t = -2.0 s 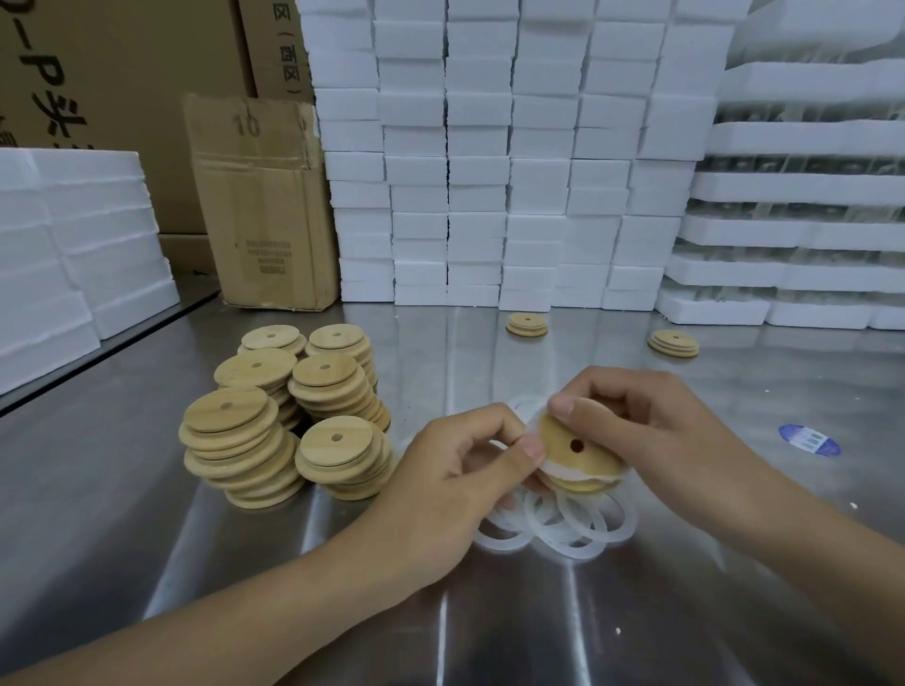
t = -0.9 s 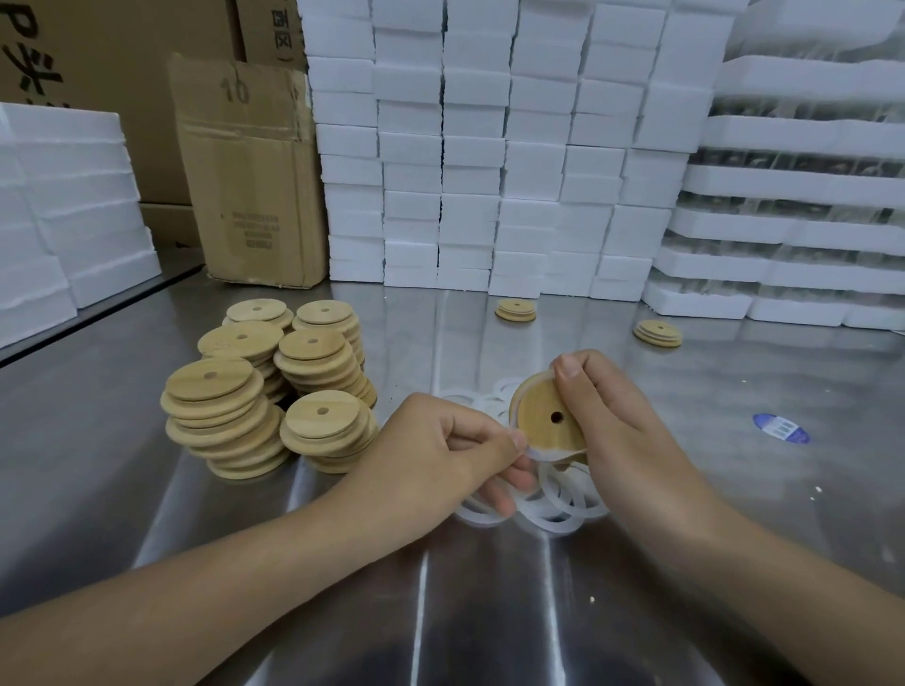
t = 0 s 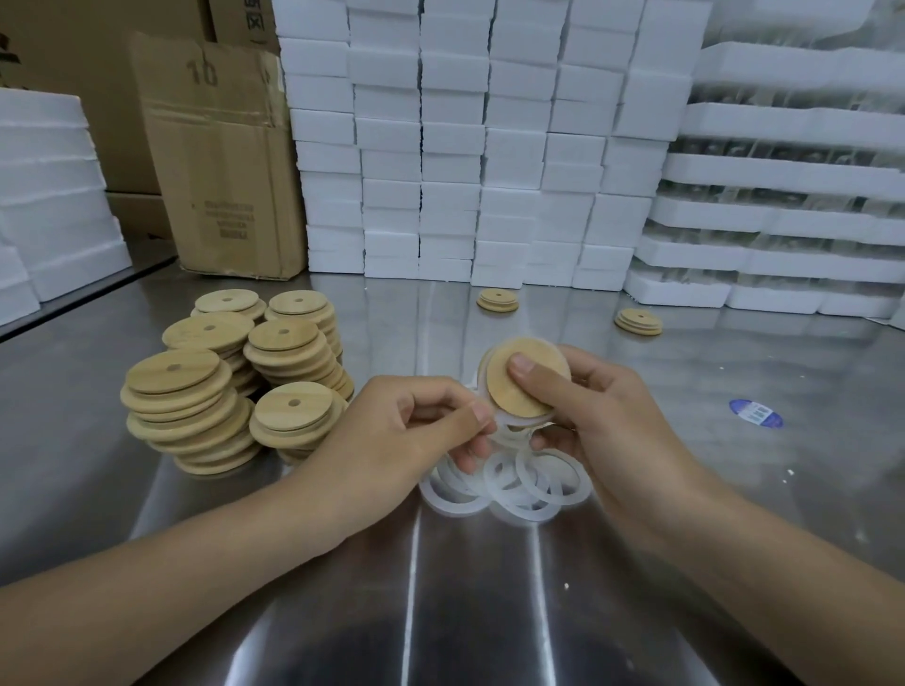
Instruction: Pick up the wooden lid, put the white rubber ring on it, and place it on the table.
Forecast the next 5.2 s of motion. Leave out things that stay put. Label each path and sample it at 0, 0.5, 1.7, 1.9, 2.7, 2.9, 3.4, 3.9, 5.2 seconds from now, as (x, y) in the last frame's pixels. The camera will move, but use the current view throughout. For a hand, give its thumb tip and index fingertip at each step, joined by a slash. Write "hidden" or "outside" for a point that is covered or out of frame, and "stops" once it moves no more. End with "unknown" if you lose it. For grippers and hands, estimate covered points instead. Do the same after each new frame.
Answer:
round wooden lid: (525, 379) (516, 399) (521, 304) stops
round wooden lid: (294, 409) (294, 409) (294, 409) (294, 409) (294, 409) (323, 417) (396, 436) (467, 455) (464, 392)
left hand: (481, 407)/(490, 434) (469, 403)/(465, 412) (462, 402)/(472, 407) (492, 444)/(499, 448) (360, 454)/(430, 375) (317, 432)/(388, 374) (490, 472)/(532, 467) (485, 477)/(526, 405) (445, 361)/(479, 383)
right hand: (522, 363)/(504, 378) (500, 394)/(494, 396) (579, 393)/(577, 353) (582, 397)/(570, 377) (581, 395)/(569, 375) (583, 393)/(570, 376) (582, 397)/(570, 378) (581, 397)/(570, 379) (520, 370)/(520, 372)

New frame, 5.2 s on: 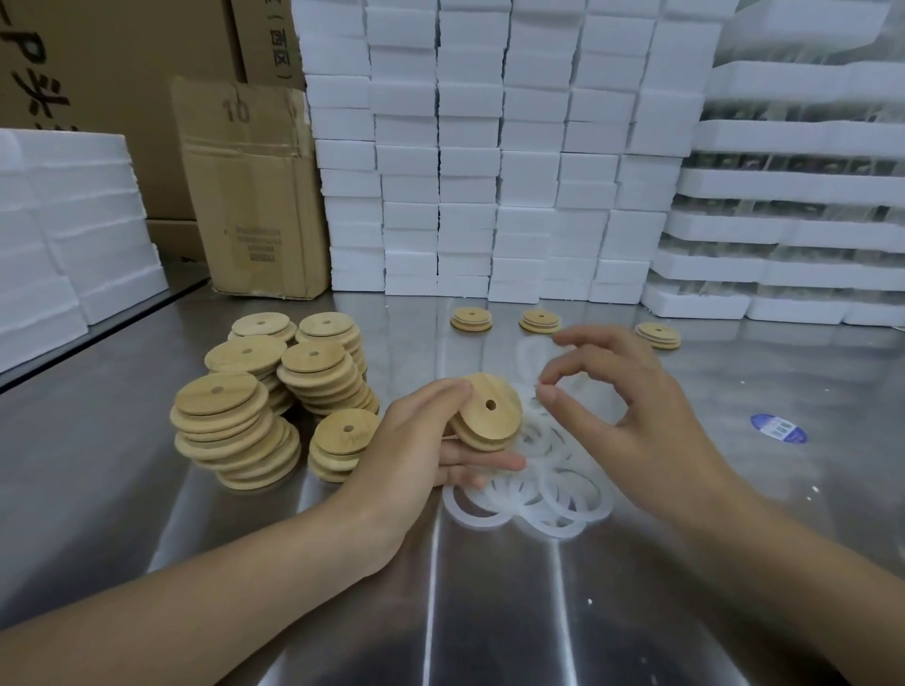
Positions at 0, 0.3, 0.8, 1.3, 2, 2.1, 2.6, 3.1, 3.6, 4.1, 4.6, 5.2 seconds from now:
round wooden lid: (486, 412) (490, 412) (509, 435) (516, 430) (490, 404) (486, 403) (493, 409) (529, 392) (541, 421) (539, 405) (571, 440) (556, 438)
white rubber ring: (544, 365) (490, 412) (503, 441) (516, 426) (493, 398) (489, 397) (493, 407) (530, 389) (541, 420) (538, 408) (567, 447) (550, 442)
left hand: (467, 381)/(500, 401) (493, 397)/(513, 391) (503, 407)/(538, 404) (501, 402)/(532, 400) (466, 374)/(502, 377) (460, 373)/(497, 377) (478, 376)/(509, 389) (487, 383)/(475, 408) (501, 410)/(493, 457) (501, 410)/(504, 456) (526, 438)/(514, 478) (506, 418)/(489, 464)
right hand: (540, 389)/(540, 391) (509, 423)/(499, 408) (524, 402)/(526, 404) (535, 394)/(538, 399) (529, 402)/(527, 422) (525, 406)/(524, 425) (500, 439)/(514, 415) (525, 396)/(527, 403) (525, 393)/(528, 429) (537, 367)/(536, 414) (533, 389)/(546, 440) (523, 379)/(514, 429)

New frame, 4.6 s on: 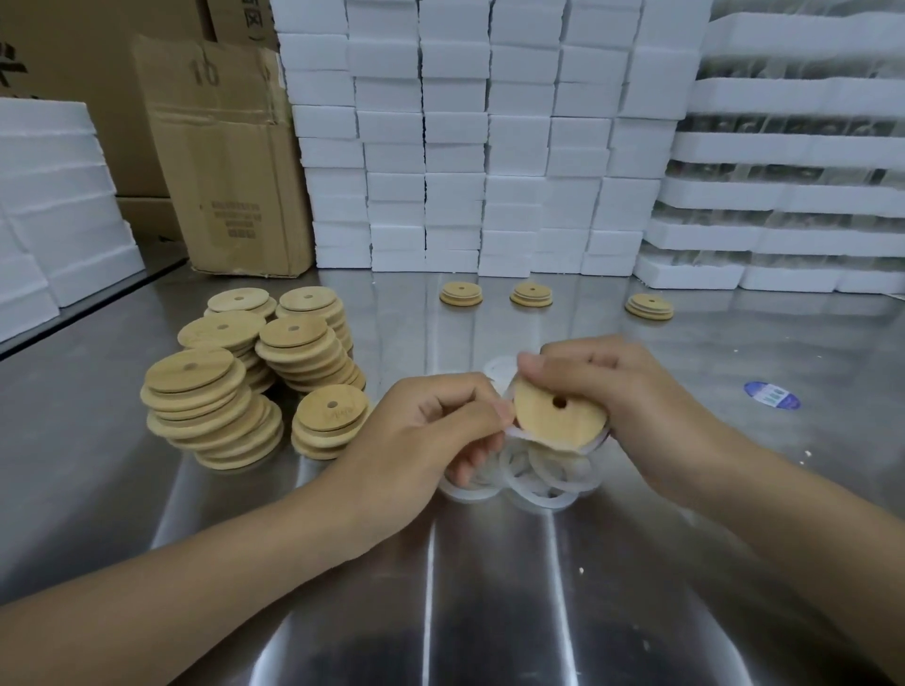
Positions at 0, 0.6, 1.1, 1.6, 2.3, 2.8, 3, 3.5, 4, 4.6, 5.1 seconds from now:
round wooden lid: (560, 406) (544, 404) (535, 407) (535, 393) (522, 426) (530, 431) (533, 389) (539, 386) (544, 379) (539, 373) (555, 354)
white rubber ring: (557, 416) (540, 412) (534, 398) (535, 387) (519, 425) (527, 431) (531, 389) (535, 388) (538, 384) (539, 369) (552, 357)
left hand: (514, 407)/(502, 449) (493, 388)/(476, 435) (493, 388)/(495, 390) (490, 382)/(487, 363) (494, 397)/(494, 399) (506, 412)/(504, 410) (490, 384)/(475, 407) (492, 394)/(494, 432) (503, 388)/(485, 429) (481, 384)/(490, 357) (487, 387)/(489, 403)
right hand: (521, 356)/(535, 410) (510, 346)/(502, 400) (500, 398)/(528, 414) (494, 389)/(539, 401) (489, 443)/(536, 434) (496, 438)/(538, 434) (509, 373)/(534, 403) (525, 351)/(539, 395) (538, 339)/(515, 381) (511, 363)/(525, 372) (543, 330)/(549, 366)

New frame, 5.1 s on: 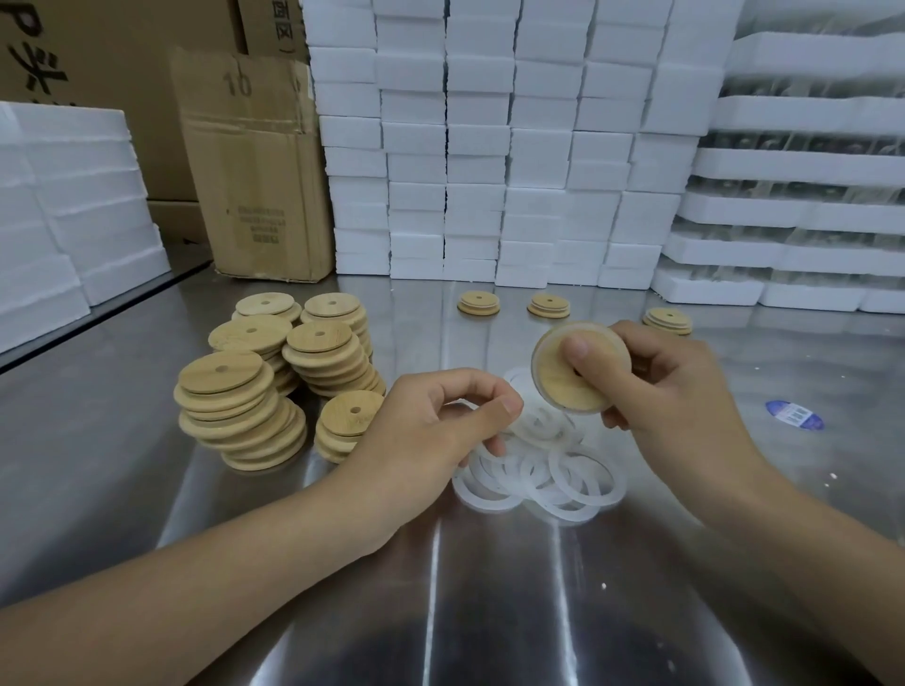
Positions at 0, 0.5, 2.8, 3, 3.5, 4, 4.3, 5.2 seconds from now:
round wooden lid: (581, 368) hidden (609, 314) stops
round wooden lid: (320, 341) (320, 341) (320, 341) (319, 339) (319, 336) (527, 376) (522, 378) (494, 369)

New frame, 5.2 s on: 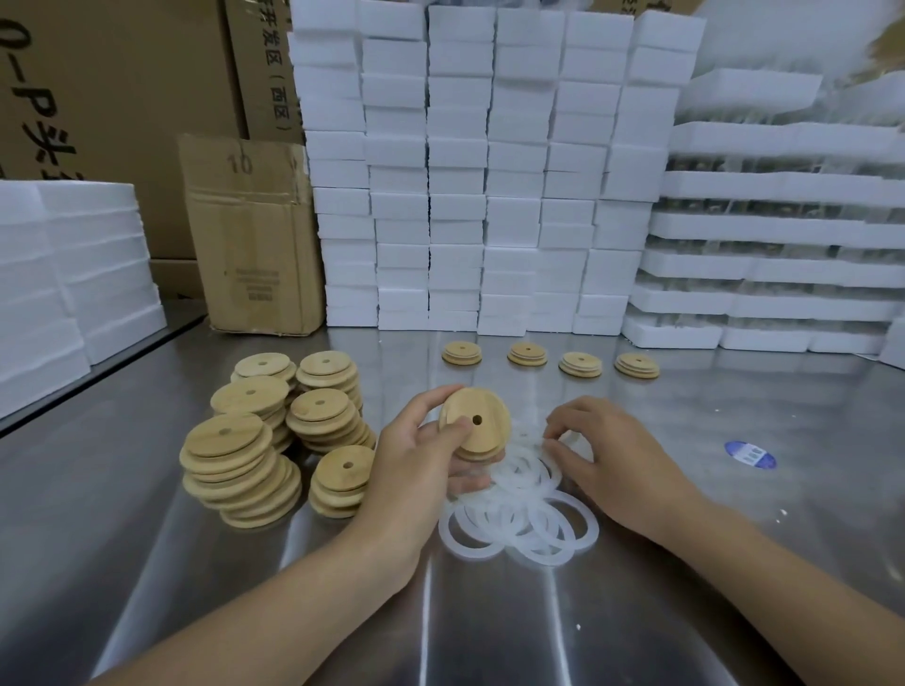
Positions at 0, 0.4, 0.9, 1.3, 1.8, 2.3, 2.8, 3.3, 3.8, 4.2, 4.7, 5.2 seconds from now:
round wooden lid: (475, 423) (475, 423) (483, 427) (493, 430) (512, 441) (504, 429) (495, 419) (489, 409) (502, 415) (495, 405) (496, 409) (488, 406)
white rubber ring: hidden hidden (569, 390) (485, 423) (507, 439) (503, 422) (490, 413) (484, 408) (500, 411) (492, 401) (496, 410) (494, 403)
left hand: (467, 422)/(468, 386) (464, 419)/(462, 383) (465, 418)/(469, 388) (481, 411)/(505, 399) (492, 425)/(507, 389) (476, 412)/(492, 381) (466, 396)/(481, 370) (465, 395)/(479, 367) (477, 399)/(475, 395) (466, 397)/(463, 405) (479, 407)/(461, 413) (475, 402)/(465, 409)
right hand: (547, 440)/(545, 443) (541, 436)/(538, 431) (557, 392)/(558, 394) (498, 445)/(495, 440) (520, 415)/(523, 416) (532, 403)/(529, 416) (529, 406)/(523, 422) (511, 423)/(523, 422) (529, 408)/(532, 416) (528, 407)/(525, 419) (508, 431)/(515, 457) (523, 431)/(519, 454)

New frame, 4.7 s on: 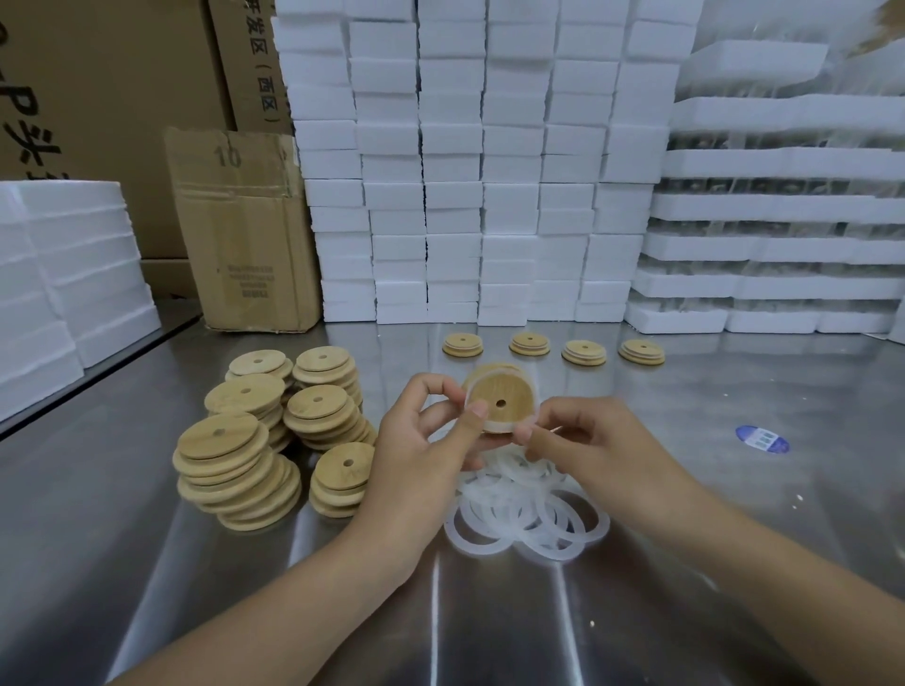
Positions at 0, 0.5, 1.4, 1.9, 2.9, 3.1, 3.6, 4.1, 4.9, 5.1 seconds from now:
round wooden lid: (499, 400) (505, 394) (504, 412) (550, 429) (543, 417) (556, 428) (554, 420) (555, 395) (609, 416) (501, 358)
white rubber ring: (499, 402) (498, 394) (499, 410) (535, 427) (532, 415) (543, 429) (547, 423) (550, 398) hidden hidden
left hand: (482, 399)/(463, 406) (478, 394)/(468, 401) (478, 402)/(464, 411) (514, 416)/(496, 434) (513, 433)/(526, 472) (516, 452)/(524, 487) (525, 435)/(538, 473) (492, 416)/(509, 446) (492, 424)/(511, 455) (494, 425)/(512, 458)
right hand: (513, 423)/(521, 450) (529, 423)/(525, 446) (521, 426)/(528, 437) (508, 461)/(512, 454) (522, 398)/(525, 443) (509, 416)/(522, 461) (528, 379)/(529, 435) (540, 384)/(534, 417) (601, 423)/(603, 391) (596, 434)/(578, 374)

